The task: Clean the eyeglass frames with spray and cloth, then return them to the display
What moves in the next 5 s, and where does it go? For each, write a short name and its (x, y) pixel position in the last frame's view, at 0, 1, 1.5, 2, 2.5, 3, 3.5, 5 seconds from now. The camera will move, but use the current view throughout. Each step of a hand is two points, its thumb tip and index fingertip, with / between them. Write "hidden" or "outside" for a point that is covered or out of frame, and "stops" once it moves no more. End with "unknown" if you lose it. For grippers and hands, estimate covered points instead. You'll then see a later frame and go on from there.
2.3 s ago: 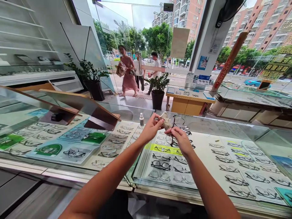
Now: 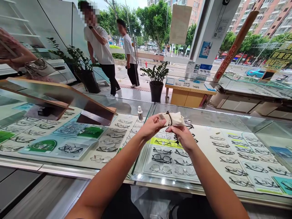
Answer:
dark half-rim eyeglasses: (171, 125) (176, 123) (176, 123) (175, 123) (175, 124) (177, 123) (187, 120) (211, 33)
cream cleaning cloth: (173, 119) (173, 128) (173, 128) (173, 128) (173, 130) (175, 129) (151, 142) (150, 140)
left hand: (168, 122)/(169, 119) (174, 125)/(178, 128) (175, 128)/(176, 128) (173, 126)/(177, 123) (173, 126)/(177, 125) (170, 121)/(173, 126) (156, 137)/(153, 137) (187, 62)/outside
right hand: (170, 128)/(167, 131) (176, 121)/(171, 121) (175, 121)/(170, 121) (175, 122)/(173, 122) (175, 121)/(174, 123) (178, 120)/(176, 120) (188, 119)/(185, 122) (223, 70)/(289, 11)

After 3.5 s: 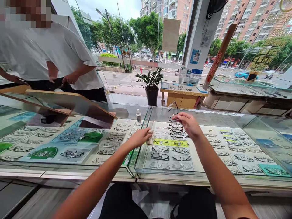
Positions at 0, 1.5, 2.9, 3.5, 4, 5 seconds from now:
dark half-rim eyeglasses: (177, 117) (178, 63) (176, 82) (175, 86) (174, 86) (174, 83)
left hand: (153, 135)/(151, 135) (168, 77)/(149, 45) (169, 90)/(157, 73) (168, 93)/(156, 77) (168, 93)/(157, 78) (167, 91)/(153, 75)
right hand: (177, 116)/(176, 118) (189, 81)/(212, 55) (183, 92)/(195, 80) (182, 95)/(195, 84) (180, 94)/(192, 84) (181, 94)/(193, 81)

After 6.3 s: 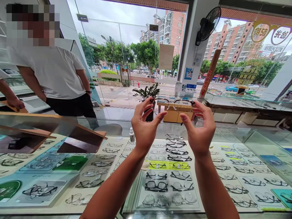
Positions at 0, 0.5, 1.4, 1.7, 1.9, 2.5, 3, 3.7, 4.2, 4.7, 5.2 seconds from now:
dark half-rim eyeglasses: (173, 104) (172, 104) (172, 103) (172, 103) (170, 102) (172, 106) (172, 107) (171, 121) (171, 145) (171, 156) (175, 160)
left hand: (167, 113)/(152, 97) (166, 112)/(151, 97) (165, 111)/(155, 96) (166, 111)/(156, 98) (164, 112)/(150, 96) (166, 115)/(152, 97) (166, 114)/(154, 97) (173, 131)/(176, 110) (172, 161)/(171, 134) (176, 176)/(174, 175) (184, 171)/(179, 172)
right hand: (182, 114)/(194, 101) (181, 114)/(191, 102) (178, 114)/(191, 102) (180, 114)/(191, 102) (185, 112)/(190, 101) (194, 107)/(189, 105) (193, 107)/(185, 105) (180, 129)/(180, 130) (179, 157)/(176, 157) (177, 177)/(173, 174) (186, 185)/(182, 176)

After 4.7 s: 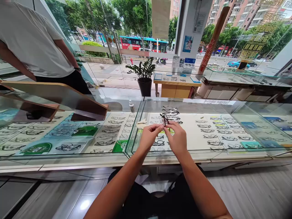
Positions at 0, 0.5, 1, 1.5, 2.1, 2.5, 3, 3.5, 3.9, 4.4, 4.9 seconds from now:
dark half-rim eyeglasses: (165, 122) (168, 125) (173, 133) (173, 136) stops
black full-rim eyeglasses: hidden hidden hidden hidden (173, 119) (171, 109) (155, 102) (153, 103) (150, 103) (157, 106) (159, 103)
left hand: (165, 126)/(165, 128) (172, 125)/(169, 127) (172, 128)/(173, 127) (173, 124)/(173, 123) (172, 121)/(173, 121) (170, 108)/(168, 110) (154, 104)/(154, 104) (151, 103)/(151, 104) (148, 101)/(147, 102) (155, 106)/(155, 107) (155, 106)/(155, 108)
right hand: (166, 127)/(163, 127) (172, 131)/(170, 128) (190, 128)/(188, 129) (191, 129)/(189, 131) (191, 130)/(190, 135) (177, 118)/(176, 120) (156, 103)/(157, 106) (162, 104)/(163, 108) (162, 107)/(164, 113) (158, 107)/(158, 108) (171, 100)/(170, 99)

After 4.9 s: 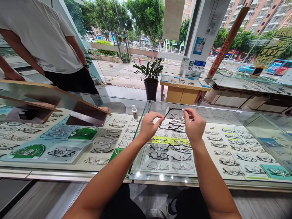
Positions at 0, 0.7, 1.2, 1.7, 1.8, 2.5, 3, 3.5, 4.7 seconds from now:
black full-rim eyeglasses: (170, 114) (166, 118) (168, 118) (174, 115) (175, 114) (169, 121) (167, 121) (174, 115) (178, 115)
small white spray bottle: (135, 112) (135, 112) (135, 112) (136, 111) (136, 109) (153, 119) (155, 121) (163, 124) (134, 112)
left hand: (164, 118)/(164, 120) (165, 119)/(164, 120) (159, 114)/(159, 115) (142, 113)/(138, 111) (143, 111)/(140, 110) (154, 110)/(155, 125) (158, 113)/(157, 126) (167, 121)/(160, 133) (139, 115)/(137, 112)
right hand: (186, 112)/(184, 110) (164, 123)/(163, 119) (165, 121)/(164, 119) (171, 117)/(170, 116) (173, 116)/(171, 116) (166, 122)/(164, 125) (166, 123)/(163, 126) (173, 115)/(172, 120) (180, 113)/(177, 116)

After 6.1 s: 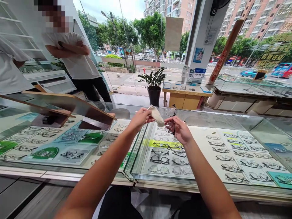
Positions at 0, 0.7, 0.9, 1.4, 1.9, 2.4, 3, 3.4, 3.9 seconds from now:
black full-rim eyeglasses: (173, 119) (171, 121) (169, 121) (167, 122) stops
cream cleaning cloth: (156, 115) (166, 112) (165, 113) (169, 115) (166, 115) stops
left hand: (154, 111)/(148, 111) (166, 113)/(162, 114) (166, 114)/(162, 113) (166, 115)/(163, 121) (164, 113)/(164, 119) (166, 119)/(165, 122) (163, 115)/(163, 118) (164, 115)/(164, 117) (165, 115)/(166, 117)
right hand: (173, 118)/(171, 121) (170, 119)/(167, 122) (168, 121)/(167, 124) (166, 122)/(164, 125) stops

